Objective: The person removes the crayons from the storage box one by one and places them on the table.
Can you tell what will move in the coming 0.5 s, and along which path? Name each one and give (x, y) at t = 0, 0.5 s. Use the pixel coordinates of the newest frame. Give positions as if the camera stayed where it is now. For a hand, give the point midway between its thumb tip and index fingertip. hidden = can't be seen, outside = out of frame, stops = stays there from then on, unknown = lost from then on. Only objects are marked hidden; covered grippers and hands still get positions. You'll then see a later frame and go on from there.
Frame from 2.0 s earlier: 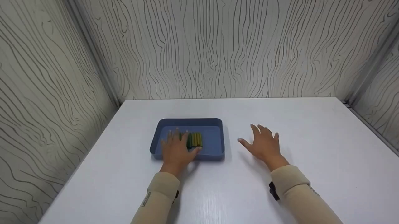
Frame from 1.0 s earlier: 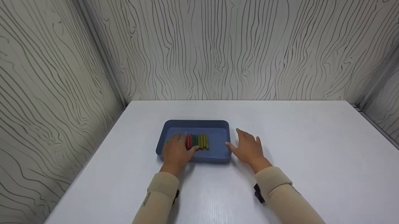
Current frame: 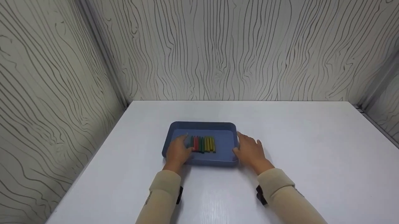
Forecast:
blue storage box: (201, 144) (211, 147)
left hand: (195, 146) (204, 148)
right hand: (241, 145) (252, 148)

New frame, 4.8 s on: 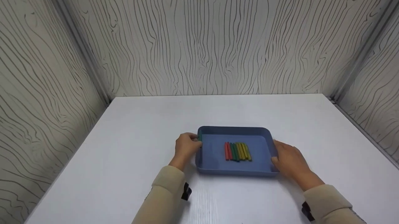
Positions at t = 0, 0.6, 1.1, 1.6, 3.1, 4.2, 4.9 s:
green crayon: (201, 138) (191, 141) (191, 148) (191, 150) stops
left hand: (204, 145) (195, 150) (194, 155) (194, 157) (190, 149) (204, 141) (219, 143)

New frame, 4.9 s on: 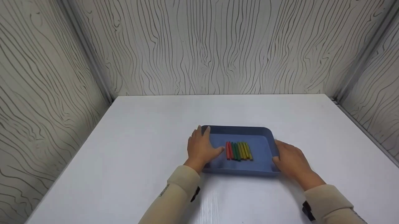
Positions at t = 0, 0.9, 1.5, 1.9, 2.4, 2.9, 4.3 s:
red crayon: (228, 150) (228, 150) (228, 150) (227, 150) (227, 150) (226, 149) (196, 134)
left hand: (221, 142) (230, 151) (231, 156) (232, 160) (231, 158) (229, 158) (200, 143)

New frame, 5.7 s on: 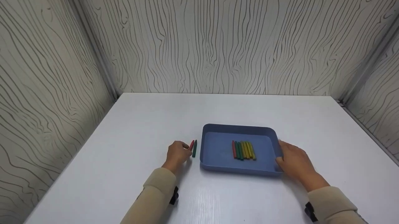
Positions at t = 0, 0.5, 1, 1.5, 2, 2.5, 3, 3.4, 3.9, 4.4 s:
left hand: (194, 155) (193, 157) (193, 157) (191, 150) (190, 144) (196, 138) (210, 137) (221, 139) (231, 144) (234, 148)

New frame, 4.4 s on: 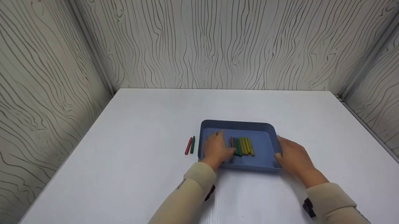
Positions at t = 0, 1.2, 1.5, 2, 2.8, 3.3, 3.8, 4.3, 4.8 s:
red crayon: (233, 145) (233, 145) (232, 144) (231, 143) (226, 134) (213, 128) (193, 132) (185, 139) (184, 143)
left hand: (232, 144) (237, 155) (238, 156) (235, 154) (229, 143) (215, 138) (196, 142) (189, 148) (187, 152)

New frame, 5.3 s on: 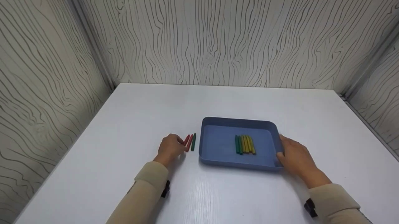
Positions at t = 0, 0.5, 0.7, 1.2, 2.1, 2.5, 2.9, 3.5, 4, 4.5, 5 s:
left hand: (188, 151) (187, 146) (187, 143) (189, 135) (214, 130) (225, 132) (233, 135) (239, 141) (240, 145) (240, 149) (241, 150)

